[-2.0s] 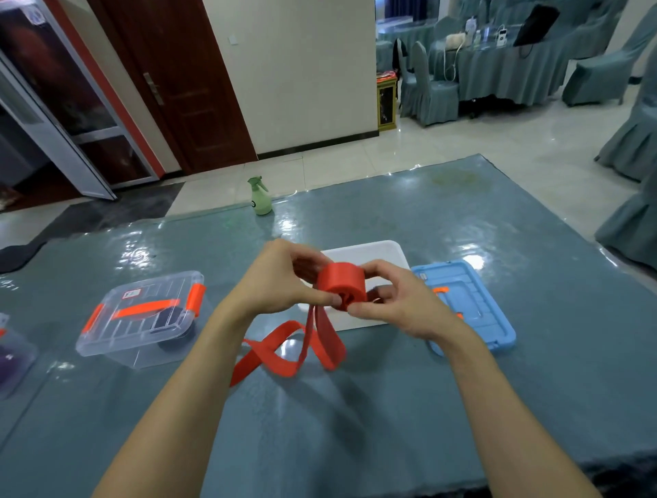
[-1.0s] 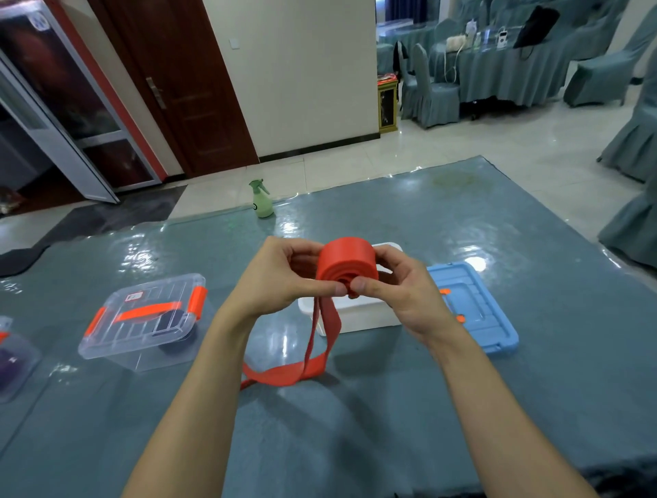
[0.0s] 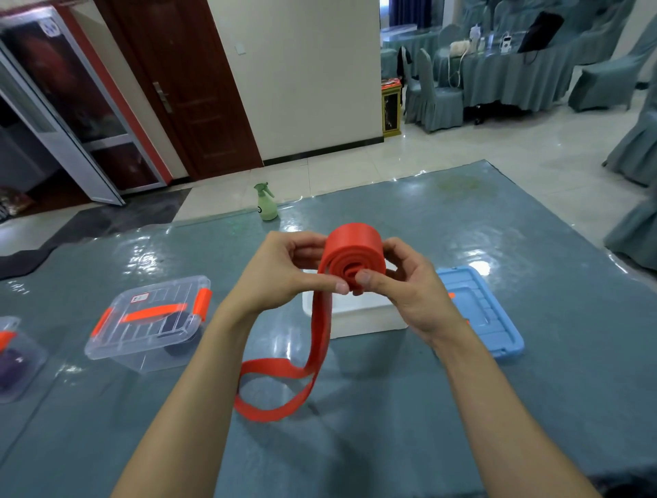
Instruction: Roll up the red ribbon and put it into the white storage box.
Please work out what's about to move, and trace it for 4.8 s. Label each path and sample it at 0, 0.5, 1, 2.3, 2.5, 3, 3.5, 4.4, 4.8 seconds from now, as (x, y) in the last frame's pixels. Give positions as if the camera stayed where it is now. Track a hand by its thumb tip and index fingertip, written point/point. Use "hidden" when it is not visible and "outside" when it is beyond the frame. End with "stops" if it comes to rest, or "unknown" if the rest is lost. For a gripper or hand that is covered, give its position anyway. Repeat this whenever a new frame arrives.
red ribbon: (353, 258) (340, 301) (341, 289) (339, 294) (346, 262) (340, 292) (349, 269) (338, 294) (354, 267)
left hand: (346, 290)/(343, 247) (331, 315)/(327, 285) (329, 312)/(328, 276) (335, 316)/(335, 276) (329, 294)/(328, 251) (334, 315)/(330, 281) (331, 304)/(331, 260) (332, 310)/(329, 276) (324, 297)/(328, 254)
right hand: (355, 275)/(361, 257) (334, 322)/(348, 297) (346, 306)/(354, 274) (335, 315)/(344, 291) (348, 279)/(354, 251) (333, 315)/(337, 279) (348, 285)/(355, 257) (326, 320)/(346, 301) (357, 281)/(360, 265)

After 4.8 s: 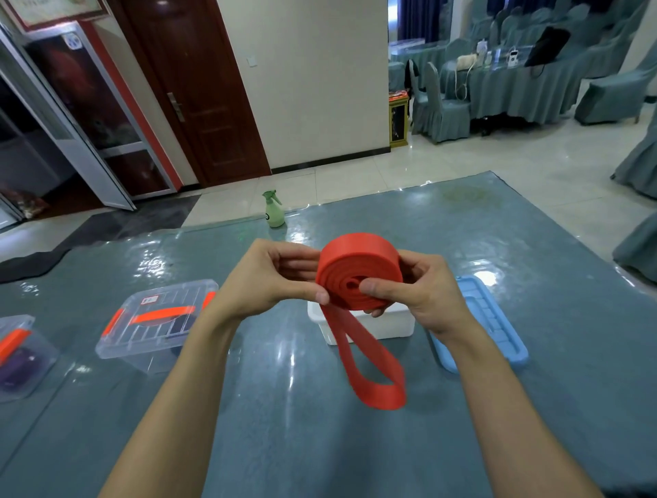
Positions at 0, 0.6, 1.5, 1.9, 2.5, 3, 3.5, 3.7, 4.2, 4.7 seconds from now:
red ribbon: (358, 272) (334, 311) (339, 304) (337, 318) (337, 287) (326, 329) (339, 306) (342, 294) (346, 276) (334, 304)
left hand: (328, 299)/(333, 259) (323, 326)/(330, 290) (328, 317)/(328, 284) (332, 333)/(334, 298) (328, 305)/(319, 275) (321, 342)/(315, 307) (330, 302)/(322, 271) (320, 274)/(312, 256) (328, 276)/(323, 238) (320, 262)/(334, 261)
right hand: (361, 285)/(364, 270) (333, 339)/(340, 304) (341, 329)/(351, 279) (329, 336)/(344, 318) (340, 311)/(345, 273) (317, 356)/(332, 326) (338, 321)/(343, 295) (344, 304)/(349, 285) (348, 281)/(347, 274) (328, 297)/(334, 289)

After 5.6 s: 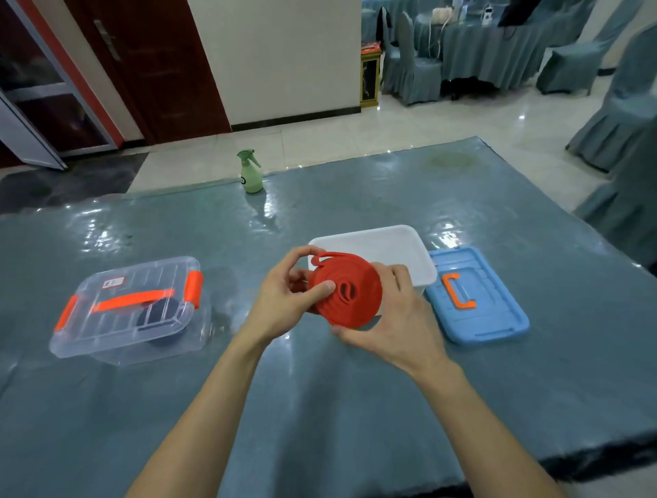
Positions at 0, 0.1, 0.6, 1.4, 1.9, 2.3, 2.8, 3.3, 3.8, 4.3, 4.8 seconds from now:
red ribbon: (345, 290) (353, 284) (371, 257) (356, 284) (364, 283) (365, 278) (365, 278) (365, 278) hidden hidden hidden
blue lid with orange handle: (475, 295) (475, 295) (475, 295) (475, 295) (475, 295) (471, 294) (474, 292) (392, 234) (367, 262) stops
left hand: (333, 285)/(324, 254) (344, 280)/(333, 252) (364, 254)/(353, 245) (354, 286)/(346, 284) (355, 279)/(343, 276) (368, 280)/(356, 288) (363, 279)/(353, 297) (291, 278)/(297, 277) (301, 276)/(291, 267) (311, 283)/(302, 268) (311, 282)/(301, 268)
right hand: (331, 334)/(365, 268) (337, 324)/(372, 265) (371, 281)/(384, 246) (361, 302)/(369, 273) (452, 270)/(449, 271) (449, 301)/(462, 299) (489, 284)/(492, 277) (409, 221)/(407, 219) (382, 247)/(373, 246) (392, 266)/(395, 254) (387, 266)/(426, 250)

